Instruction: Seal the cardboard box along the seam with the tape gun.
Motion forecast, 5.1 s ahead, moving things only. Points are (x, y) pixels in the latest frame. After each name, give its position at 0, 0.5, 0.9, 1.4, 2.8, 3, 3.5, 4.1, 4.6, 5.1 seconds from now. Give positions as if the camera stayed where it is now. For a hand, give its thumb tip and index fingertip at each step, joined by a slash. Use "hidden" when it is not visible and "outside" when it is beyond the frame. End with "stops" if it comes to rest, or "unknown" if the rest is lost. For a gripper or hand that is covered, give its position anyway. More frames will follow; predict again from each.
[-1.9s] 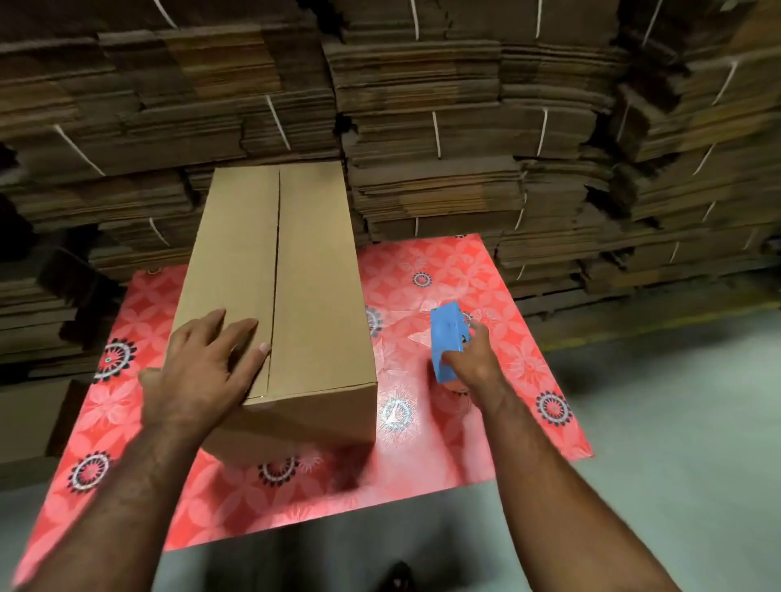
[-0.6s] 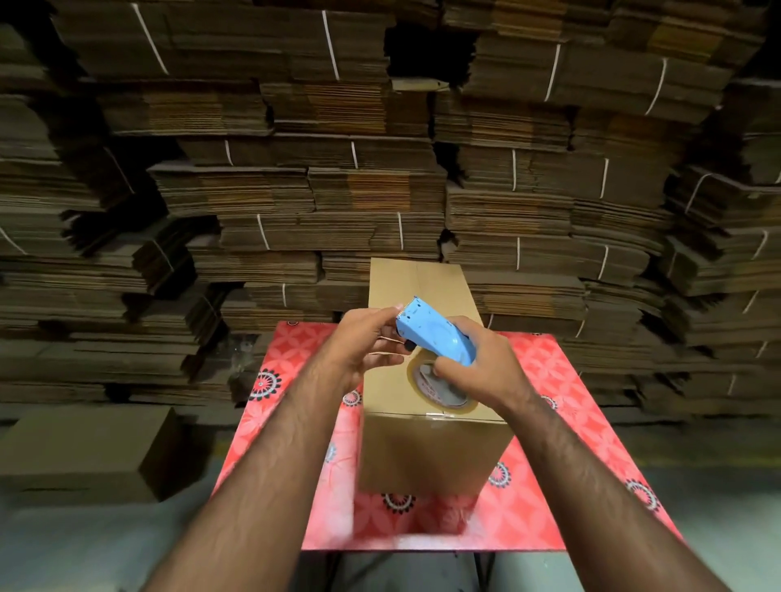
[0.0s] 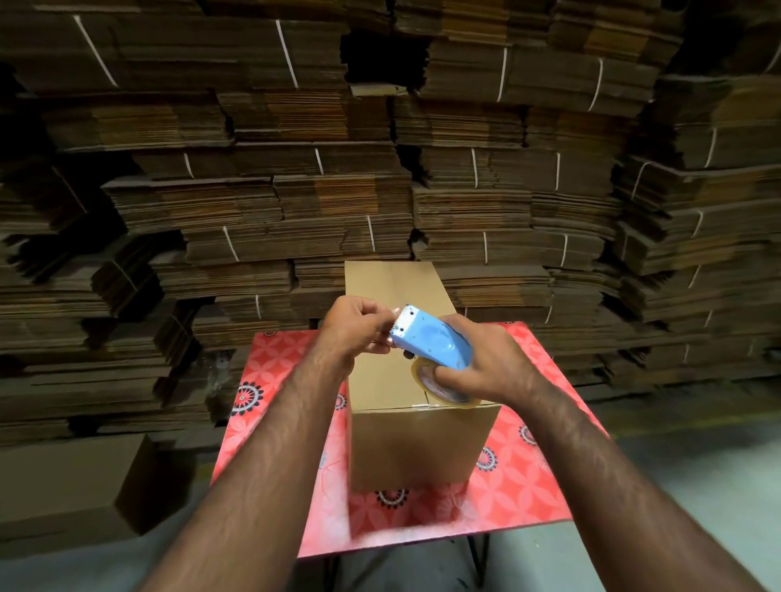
blue tape gun: (436, 350) (465, 356) (468, 350) (454, 348) (470, 389) (468, 392) (465, 394) stops
left hand: (398, 315)/(397, 326) (422, 322)/(417, 334) (405, 325)/(401, 333) (387, 335)/(385, 345) (352, 396)/(352, 401) (350, 397)/(351, 411) (345, 400)/(348, 410) (340, 407)/(331, 406) (358, 422)/(359, 405) (388, 403)/(386, 367)
right hand: (432, 366)/(434, 321) (467, 373)/(458, 332) (467, 363)/(461, 331) (456, 360)/(442, 325) (466, 397)/(430, 366) (464, 399)/(428, 368) (459, 403)/(426, 368) (455, 406)/(426, 370) stops

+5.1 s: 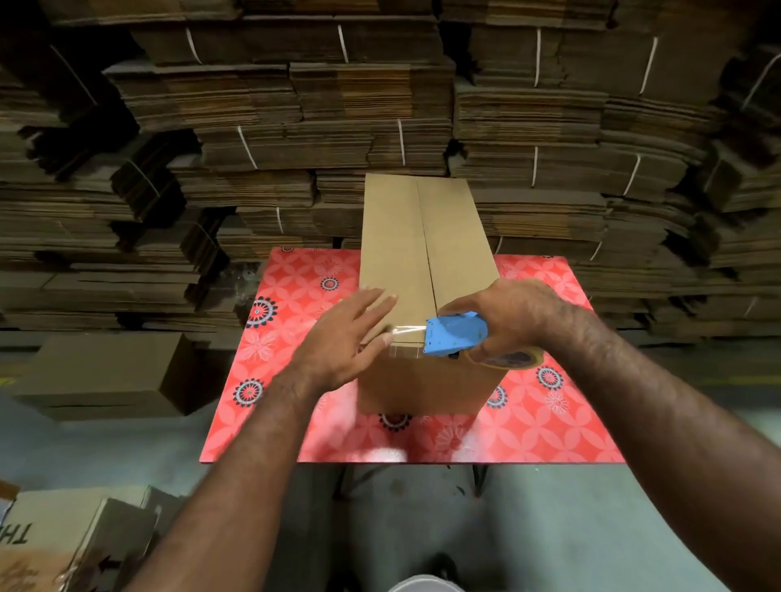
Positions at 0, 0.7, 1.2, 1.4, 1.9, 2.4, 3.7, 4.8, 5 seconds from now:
blue tape gun: (472, 338) (416, 330) (446, 313) (463, 314) (463, 318) (463, 319) (516, 324) (517, 333) (527, 337)
left hand: (389, 337)/(391, 298) (338, 329)/(347, 297) (350, 331)/(353, 306) (350, 329)/(352, 299) (355, 331)/(354, 298) (399, 300)/(400, 277) (412, 329)/(425, 308) (465, 322)/(461, 311) (463, 325)/(462, 311)
right hand: (458, 350)/(438, 302) (386, 344)/(376, 294) (421, 324)/(398, 278) (450, 323)/(420, 281) (453, 325)/(427, 285) (455, 327)/(429, 287) (525, 329)/(488, 288) (525, 343)/(496, 294) (538, 347)/(505, 299)

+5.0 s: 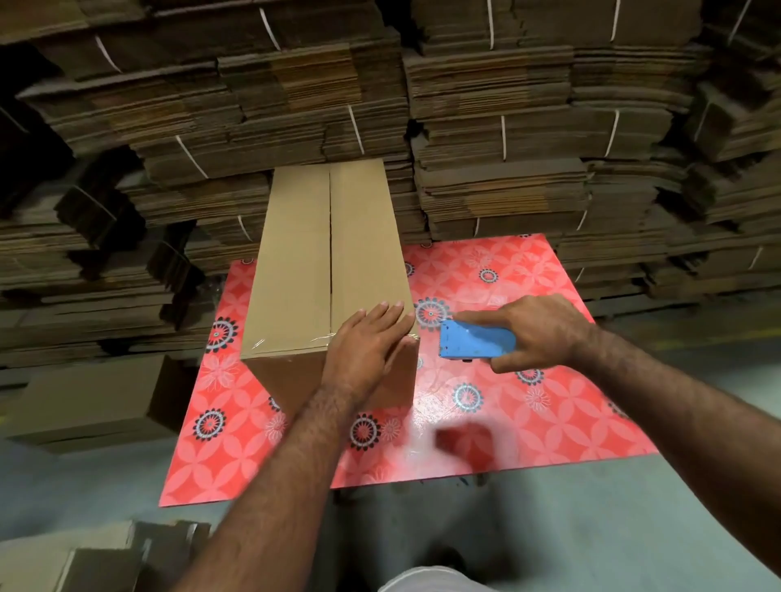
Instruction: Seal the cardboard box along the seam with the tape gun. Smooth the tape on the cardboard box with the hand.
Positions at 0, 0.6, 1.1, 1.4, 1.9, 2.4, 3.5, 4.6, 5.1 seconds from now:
blue tape gun: (486, 342) (456, 344) (490, 364) (506, 387) (513, 387) stops
left hand: (408, 341)/(409, 323) (411, 342)/(420, 329) (402, 346)/(417, 326) (402, 345)/(417, 322) (392, 337)/(403, 317) (370, 353)/(387, 333) (312, 353)/(325, 324) (296, 381)/(333, 332) (290, 377)/(333, 328)
right hand: (487, 360)/(451, 307) (448, 359)/(438, 308) (477, 375)/(493, 338) (487, 391)/(494, 363) (475, 352)/(476, 329) (411, 330)/(415, 310) (385, 342)/(395, 319) (356, 346)/(402, 330) (404, 325)/(431, 319)

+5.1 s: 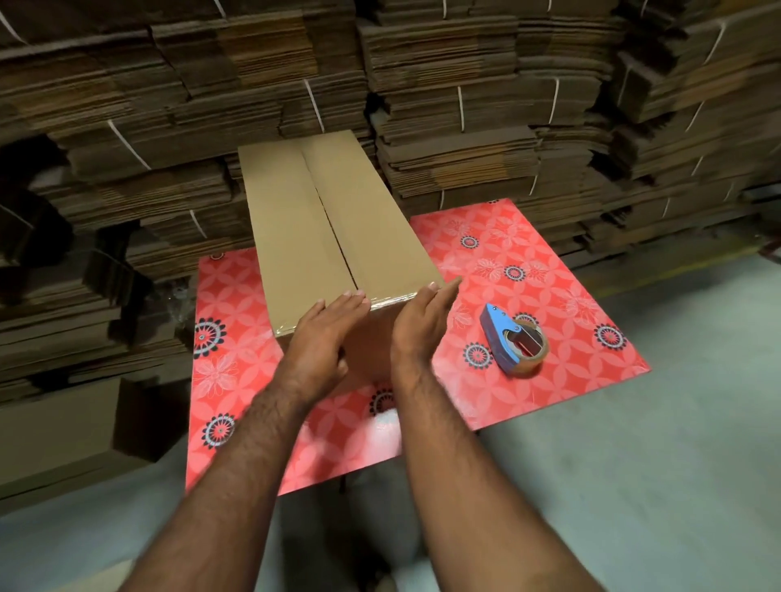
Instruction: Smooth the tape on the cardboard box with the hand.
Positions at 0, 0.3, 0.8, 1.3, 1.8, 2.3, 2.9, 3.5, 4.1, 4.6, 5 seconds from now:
left hand: (331, 355)/(365, 299) (331, 356)/(365, 297) (333, 358)/(364, 300) (337, 358)/(365, 300) (336, 355)/(365, 301) (334, 360)/(368, 306) (286, 344)/(291, 314) (256, 368)/(280, 315) (255, 364)/(282, 320) (245, 364)/(279, 317) (240, 368)/(272, 312)
right hand: (435, 286)/(455, 279) (448, 294)/(441, 286) (440, 307)/(440, 284) (403, 355)/(439, 304) (407, 334)/(450, 285) (405, 355)/(432, 297) (411, 352)/(398, 300) (318, 373)/(305, 319) (293, 331)/(317, 326) (275, 345)/(309, 323) (275, 344)/(297, 327)

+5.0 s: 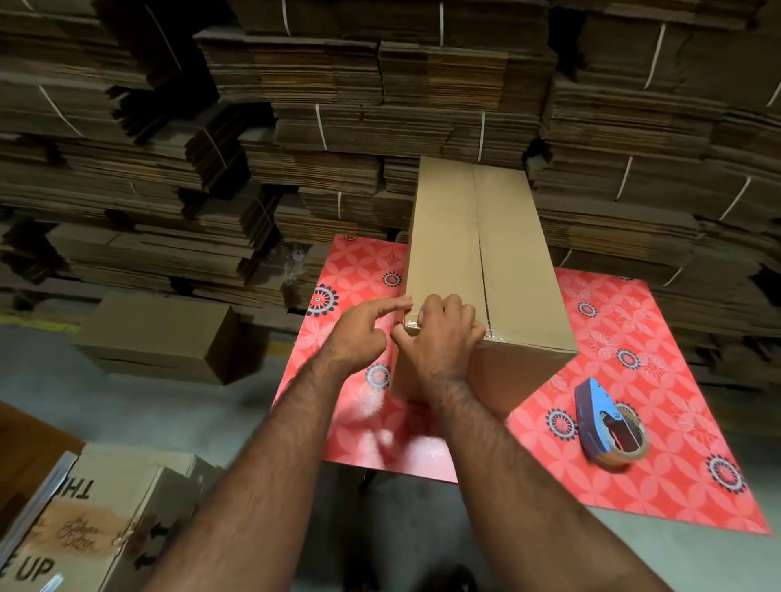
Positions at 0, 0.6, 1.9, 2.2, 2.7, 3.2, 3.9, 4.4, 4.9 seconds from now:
left hand: (366, 338)/(407, 303) (413, 328)/(424, 316) (419, 364)/(446, 318) (406, 385)/(435, 319) (400, 385)/(455, 335) (447, 379)/(462, 327) (452, 335)/(457, 309) (429, 329)/(433, 303) (460, 235)/(435, 217)
right hand: (398, 331)/(422, 324) (498, 353)/(492, 322) (533, 375)/(517, 330) (559, 399)/(565, 341) (583, 421)/(556, 353) (502, 377)/(496, 333) (481, 337)/(483, 316) (545, 341)/(546, 328) (536, 252)/(539, 237)

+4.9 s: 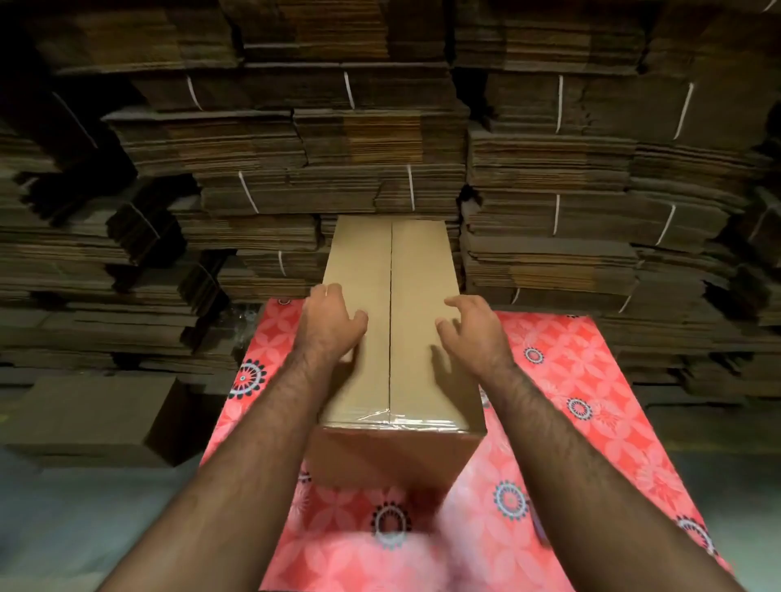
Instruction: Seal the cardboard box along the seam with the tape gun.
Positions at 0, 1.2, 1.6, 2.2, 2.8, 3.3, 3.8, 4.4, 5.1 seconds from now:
long brown cardboard box: (392, 358) (378, 338) (383, 345) (373, 341) (381, 341) (411, 369) (418, 371) (432, 390) (432, 390)
blue tape gun: (539, 527) (539, 527) (539, 527) (539, 527) (539, 527) (539, 527) (539, 527) (565, 486) (610, 471)
left hand: (361, 310)/(337, 292) (396, 299)/(379, 272) (374, 377)/(348, 346) (279, 368)/(273, 325) (353, 318)/(317, 302) (375, 367)/(359, 336) (379, 411)/(360, 373) (382, 429)/(360, 390) (467, 390)/(477, 433)
right hand: (443, 321)/(448, 302) (400, 372)/(416, 361) (362, 296)/(364, 273) (330, 288)/(337, 267) (416, 315)/(430, 285) (450, 394)/(480, 365) (456, 407)/(487, 375) (533, 505)/(561, 460) (573, 488)/(612, 427)

